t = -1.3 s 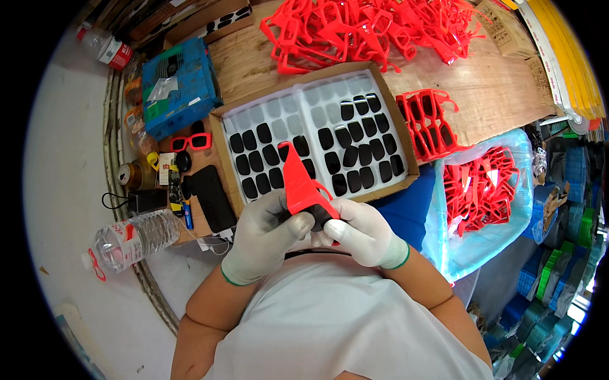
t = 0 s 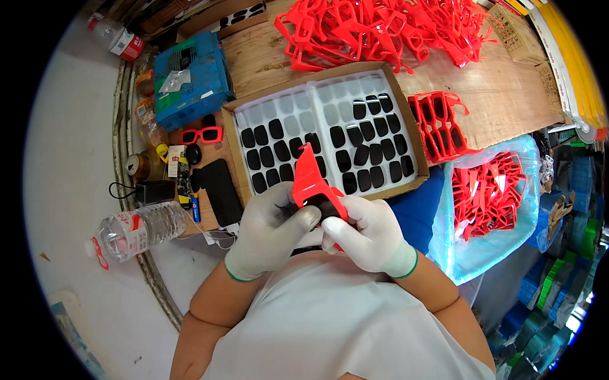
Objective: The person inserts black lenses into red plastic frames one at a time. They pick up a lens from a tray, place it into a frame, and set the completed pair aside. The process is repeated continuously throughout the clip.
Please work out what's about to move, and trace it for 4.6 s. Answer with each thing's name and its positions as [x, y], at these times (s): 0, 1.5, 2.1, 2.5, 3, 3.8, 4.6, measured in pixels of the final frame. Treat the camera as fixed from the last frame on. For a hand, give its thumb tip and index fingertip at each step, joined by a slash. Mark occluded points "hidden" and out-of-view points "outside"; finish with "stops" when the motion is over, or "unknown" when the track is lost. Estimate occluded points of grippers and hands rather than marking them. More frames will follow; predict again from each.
red sunglasses frame: [316, 190] [456, 106] [465, 122] stops
red sunglasses frame: hidden [242, 60] [309, 167] [324, 186] [326, 208] [327, 205] [323, 204]
black lens: [321, 207] hidden [462, 107] stops
black lens: [359, 109] [359, 109] [350, 160] [335, 186] [336, 206] [337, 210] [328, 219]
left hand: [312, 211]/[317, 200] [267, 89]/[252, 71] [305, 174]/[312, 170] [322, 201]/[330, 192] [323, 219]/[335, 211] [320, 222]/[329, 218] [318, 229]/[319, 221]
right hand: [329, 222]/[333, 231] [434, 108]/[435, 95] [349, 163]/[353, 140] [344, 185]/[344, 172] [342, 194]/[332, 201] [346, 205]/[333, 207] [341, 219]/[335, 218]

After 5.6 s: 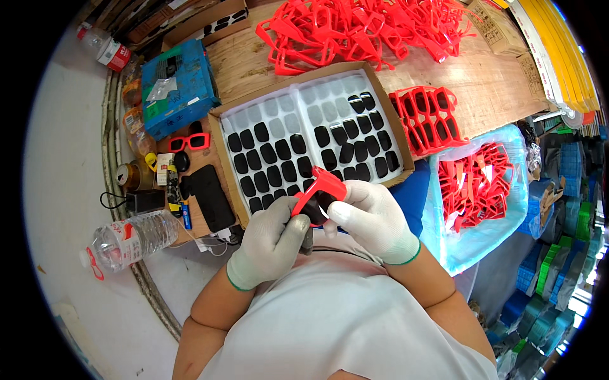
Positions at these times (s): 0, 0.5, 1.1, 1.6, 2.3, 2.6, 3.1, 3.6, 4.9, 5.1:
red sunglasses frame: [307, 199] [309, 202] [312, 221] [350, 156] [314, 190] [310, 189] [307, 189] [308, 187] [309, 183] [306, 177]
black lens: [318, 207] [315, 213] [328, 223] [353, 186] [338, 234] [336, 234] [333, 233] [330, 232] hidden hidden
black lens: [261, 132] [261, 132] [261, 132] [262, 133] [320, 210] [316, 208] [315, 208] [316, 203] [311, 195] [309, 190]
left hand: [303, 218]/[309, 217] [312, 221]/[305, 213] [312, 214]/[307, 206] [260, 134]/[255, 128] [306, 212]/[319, 190] [305, 206]/[312, 192] [303, 208]/[311, 195] [306, 195]/[312, 195] [304, 196]/[304, 191] [307, 199]/[306, 188]
right hand: [332, 207]/[319, 209] [325, 211]/[330, 215] [348, 217]/[352, 206] [364, 200]/[341, 149] [333, 226]/[318, 222] [329, 220]/[316, 221] [328, 218]/[315, 221] [326, 215]/[309, 209] [319, 208]/[324, 218] [322, 211]/[318, 206]

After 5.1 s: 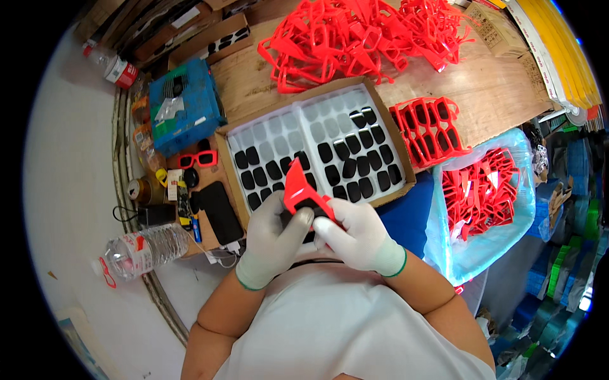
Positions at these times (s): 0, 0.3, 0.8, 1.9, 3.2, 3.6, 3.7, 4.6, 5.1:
red sunglasses frame: [306, 196] [319, 207] [461, 129] [439, 124] stops
red sunglasses frame: hidden hidden hidden [303, 181] [316, 208] [320, 214] [317, 214] [311, 218] [317, 221]
black lens: [309, 208] [319, 214] [457, 118] [429, 112] stops
black lens: [357, 119] [357, 119] [357, 119] [355, 117] [322, 223] [325, 228] [322, 227] [316, 232] [320, 236]
left hand: [308, 217]/[307, 206] [314, 223]/[319, 201] [315, 19]/[314, 24] [297, 210]/[305, 205] [309, 236]/[318, 228] [310, 240]/[320, 233] [308, 238]/[316, 234] [304, 242]/[313, 234] [306, 247]/[319, 241]
right hand: [322, 227]/[318, 223] [346, 245]/[318, 191] [463, 125]/[463, 122] [362, 128]/[363, 118] [330, 219]/[318, 210] [334, 224]/[321, 222] [334, 225]/[321, 225] [327, 223]/[315, 227] [337, 232]/[323, 237]

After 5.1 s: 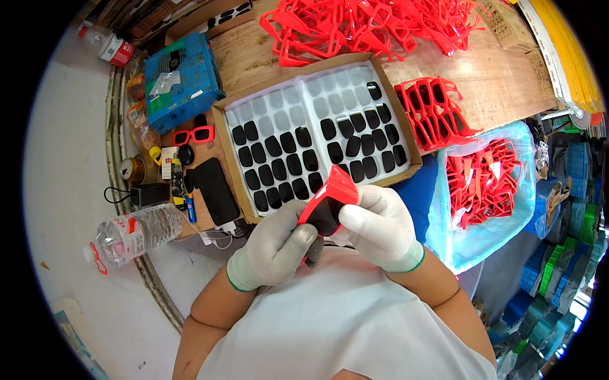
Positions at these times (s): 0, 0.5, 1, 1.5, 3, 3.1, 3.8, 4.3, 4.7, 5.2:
red sunglasses frame: [322, 198] [319, 198] [318, 195] [315, 197] [308, 215] [308, 216] [294, 189] [306, 198] [327, 162] [293, 193]
black lens: [325, 215] [323, 214] [324, 213] [320, 210] [314, 227] [314, 227] [314, 208] [338, 181] [357, 159] [330, 199]
left hand: [308, 227]/[322, 220] [307, 226]/[313, 221] [316, 226]/[312, 215] [311, 218]/[307, 211] [305, 244]/[308, 236] [304, 244]/[308, 236] [303, 201]/[308, 194] [317, 217]/[316, 198] [286, 201]/[286, 181] [320, 204]/[330, 207]
right hand: [345, 210]/[328, 216] [335, 216]/[324, 217] [333, 215]/[343, 222] [330, 215]/[326, 212] [324, 233]/[312, 230] [323, 233]/[311, 231] [336, 213]/[322, 199] [325, 210]/[326, 210] [364, 167]/[367, 155] [333, 197]/[336, 196]

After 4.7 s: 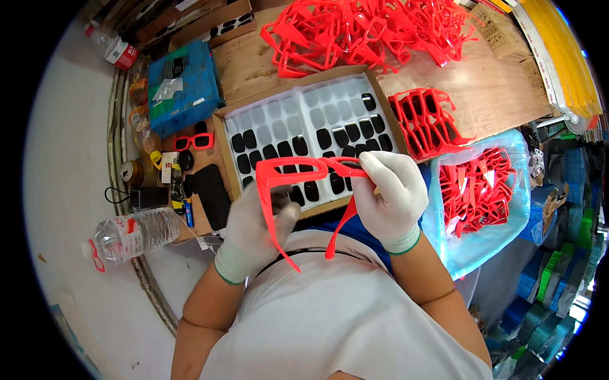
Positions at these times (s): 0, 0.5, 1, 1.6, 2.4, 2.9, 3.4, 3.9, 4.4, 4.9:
red sunglasses frame: [322, 168] [289, 197] [288, 191] [300, 189] [302, 183] [301, 188] [299, 161] [323, 204] [324, 212] [320, 215]
black lens: [350, 165] [324, 203] [310, 210] [318, 211] [320, 204] [324, 200] [285, 155] hidden hidden hidden
left hand: [282, 205]/[283, 186] [315, 208]/[325, 211] [298, 213]/[309, 218] [304, 211]/[317, 218] [302, 213]/[311, 221] [295, 201]/[290, 176] [287, 171]/[286, 166] [307, 202]/[307, 179] [302, 212]/[307, 190] [302, 214]/[307, 197]
right hand: [356, 173]/[359, 161] [327, 202]/[329, 200] [315, 221]/[318, 219] [317, 222]/[327, 225] [326, 210]/[324, 214] [340, 186]/[320, 203] [348, 158]/[324, 171] [320, 203]/[328, 191] [314, 223]/[318, 205] [312, 223]/[325, 211]

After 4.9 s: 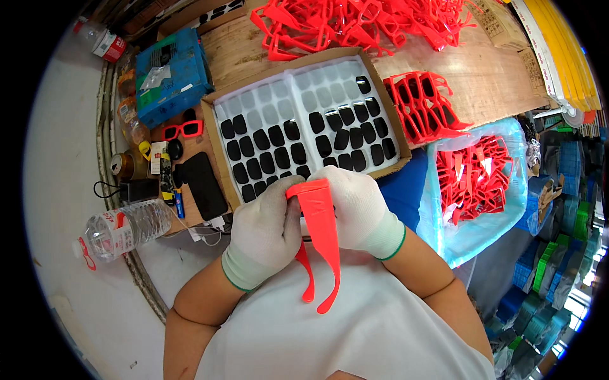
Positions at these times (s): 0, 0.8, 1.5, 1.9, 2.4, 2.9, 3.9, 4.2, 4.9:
red sunglasses frame: [313, 202] [302, 179] [286, 201] [287, 211] [278, 215] [269, 223] [297, 184] [299, 184] [296, 196]
black lens: hidden [331, 166] [298, 228] hidden hidden hidden [327, 196] [330, 195] [306, 198]
left hand: [294, 201]/[298, 183] [214, 189]/[255, 160] [282, 186]/[285, 181] [295, 190]/[305, 196] [293, 194]/[305, 207] [294, 199]/[308, 206] [259, 183]/[262, 172] [258, 184]/[260, 172] [288, 213]/[287, 194]
right hand: [305, 211]/[318, 197] [323, 175]/[313, 171] [296, 221]/[283, 218] [291, 225]/[292, 229] [292, 227]/[292, 234] [287, 232]/[288, 231] [316, 210]/[316, 166] [335, 216]/[324, 188] [321, 199]/[337, 166]

